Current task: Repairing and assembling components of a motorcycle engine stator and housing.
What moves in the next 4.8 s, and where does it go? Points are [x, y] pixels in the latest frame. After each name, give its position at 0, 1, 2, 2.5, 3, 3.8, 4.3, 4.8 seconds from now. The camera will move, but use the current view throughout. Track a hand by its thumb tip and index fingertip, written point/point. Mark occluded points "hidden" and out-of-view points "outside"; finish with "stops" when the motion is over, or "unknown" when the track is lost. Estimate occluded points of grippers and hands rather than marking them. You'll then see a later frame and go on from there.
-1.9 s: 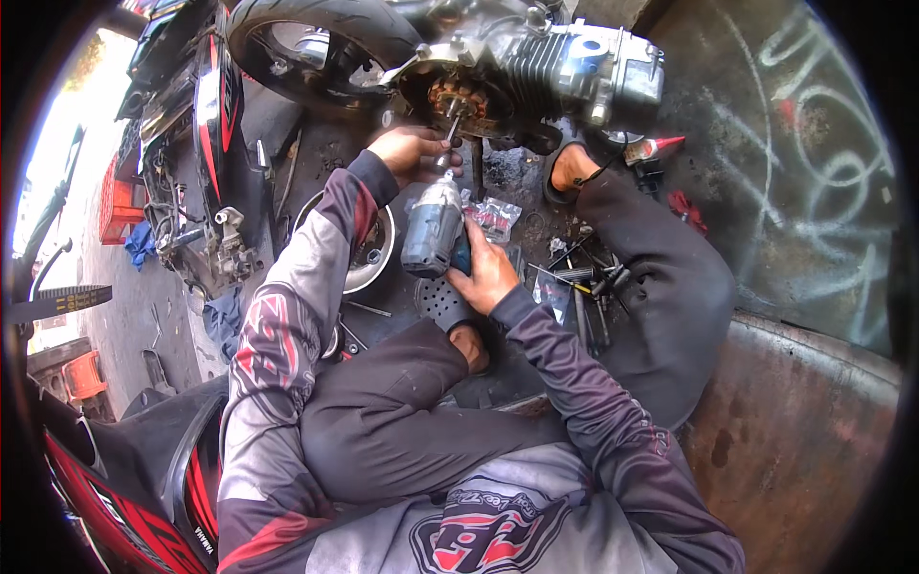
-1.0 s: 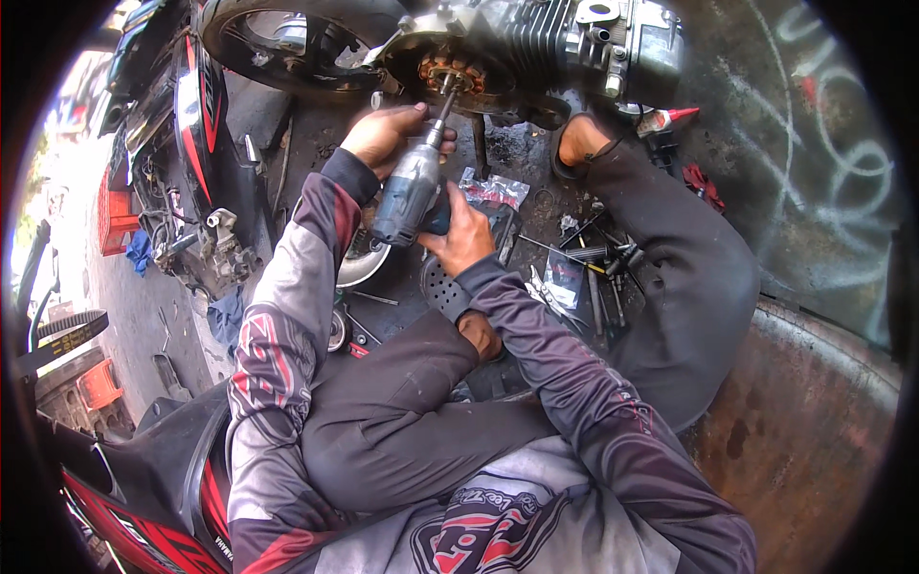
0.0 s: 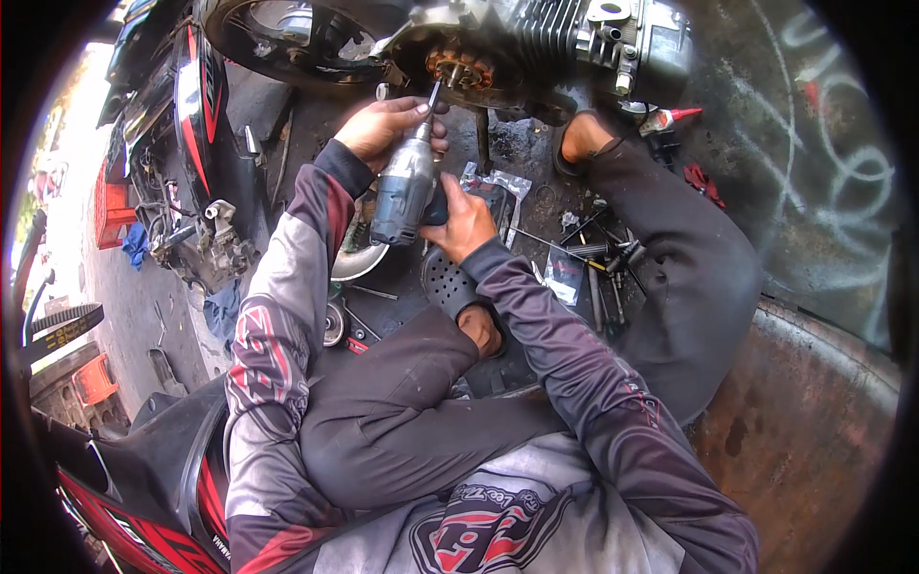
cordless impact wrench: [404, 192] [393, 188] [418, 190] [419, 195] [431, 192] [431, 206] [437, 194] [428, 187]
left hand: [425, 108]/[442, 109] [412, 106]/[430, 111] [439, 94]/[465, 104] [446, 106]/[466, 116] [449, 109]/[468, 120] [447, 121]/[465, 133] [450, 105]/[472, 114] [427, 68]/[411, 64]
right hand: [424, 229]/[443, 176] [422, 223]/[439, 167] [437, 227]/[458, 184] [442, 228]/[461, 178] [447, 229]/[466, 182] [451, 239]/[469, 187] [462, 222]/[475, 167] [451, 206]/[466, 162]

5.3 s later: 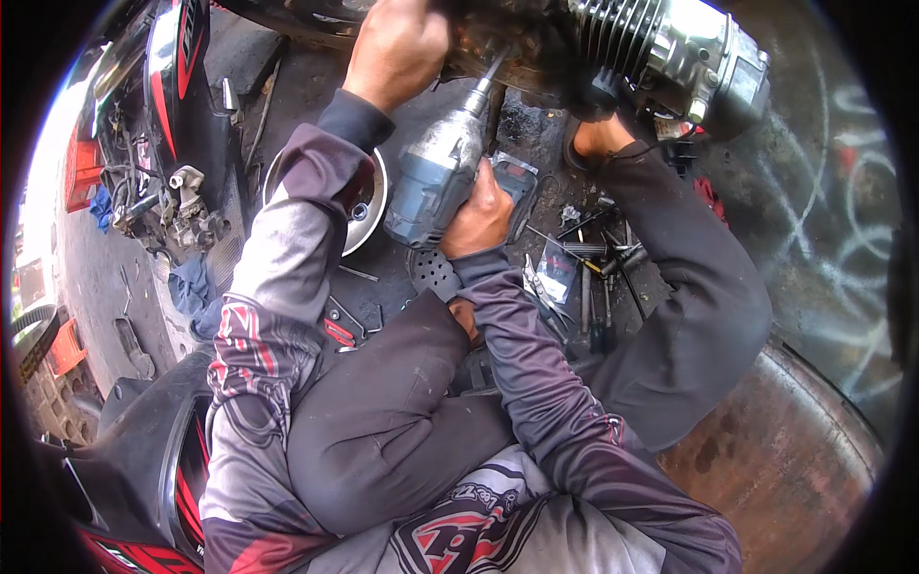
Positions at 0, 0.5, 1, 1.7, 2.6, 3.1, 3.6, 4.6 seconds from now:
cordless impact wrench: [434, 179] [437, 178] [437, 178] [439, 185] [427, 180] [430, 180] [437, 184] [419, 201]
left hand: [429, 7]/outside [429, 9]/outside [446, 48]/[427, 40] [479, 85]/[485, 104] [479, 74]/[492, 94] [480, 62]/[496, 85] [480, 70]/[487, 92] [455, 77]/[470, 100]
right hand: [457, 176]/[469, 169] [455, 179]/[468, 161] [456, 186]/[477, 144] [466, 197]/[471, 173] [451, 203]/[467, 176] [462, 213]/[480, 174] [463, 213]/[483, 166] [446, 229]/[458, 176]

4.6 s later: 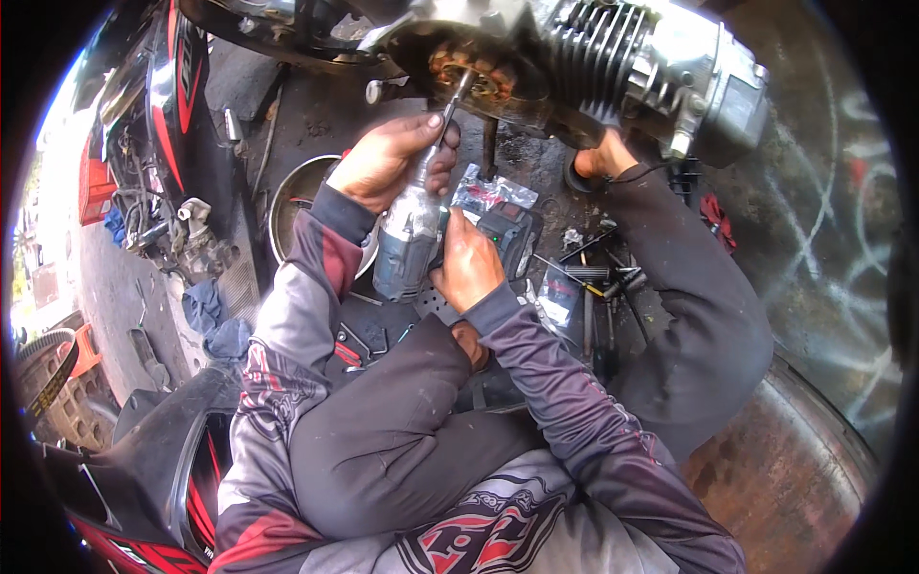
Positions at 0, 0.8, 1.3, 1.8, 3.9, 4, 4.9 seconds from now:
cordless impact wrench: [412, 240] [399, 217] [404, 195] [405, 189] hidden hidden hidden
left hand: [440, 115]/[456, 138] [428, 92]/[450, 114] [437, 201]/[405, 161] [433, 186]/[409, 147] [446, 340]/[461, 315] [448, 341]/[462, 318] [449, 408]/[443, 363]
right hand: [442, 262]/[453, 210] [434, 243]/[446, 202] [423, 251]/[448, 197] [425, 245]/[454, 174] [690, 284]/[686, 276] [690, 283]/[685, 275] [615, 232]/[601, 167]

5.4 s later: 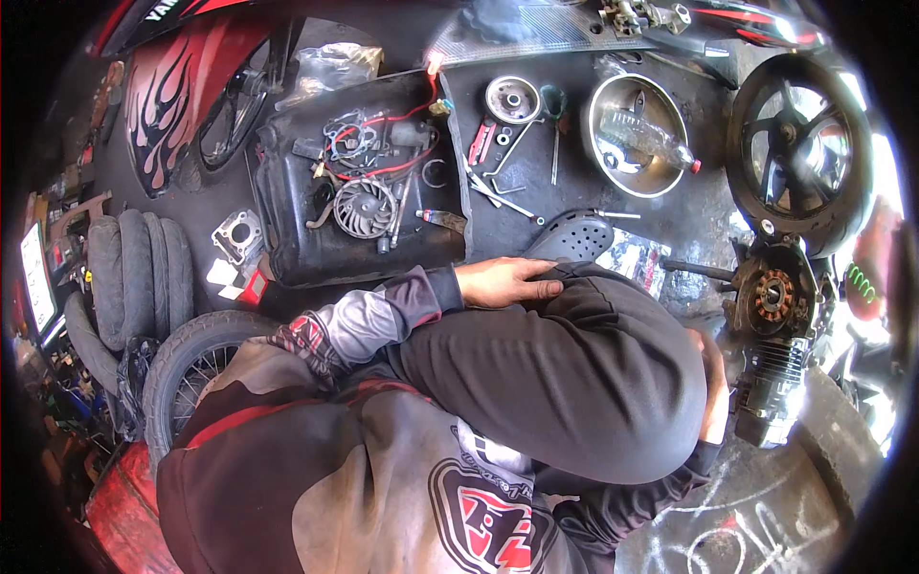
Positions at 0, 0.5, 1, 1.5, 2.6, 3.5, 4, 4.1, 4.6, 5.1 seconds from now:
thin metal ring: [435, 172] [435, 172] [435, 172] hidden [544, 206] [788, 375] [785, 357] stops
left hand: [561, 290]/[563, 282] [566, 292]/[573, 284] [465, 210]/[465, 220] [433, 173]/[431, 170] [488, 253]/[591, 168] [812, 388]/[809, 373] [808, 350]/[803, 337] stops
right hand: [688, 365]/[713, 330] [686, 361]/[711, 330] [678, 368]/[706, 331] [678, 373]/[703, 341] [681, 382]/[706, 362] [775, 390]/[775, 375] [769, 384]/[769, 371] [769, 385]/[769, 370] [770, 391]/[768, 367] [771, 392]/[768, 368]

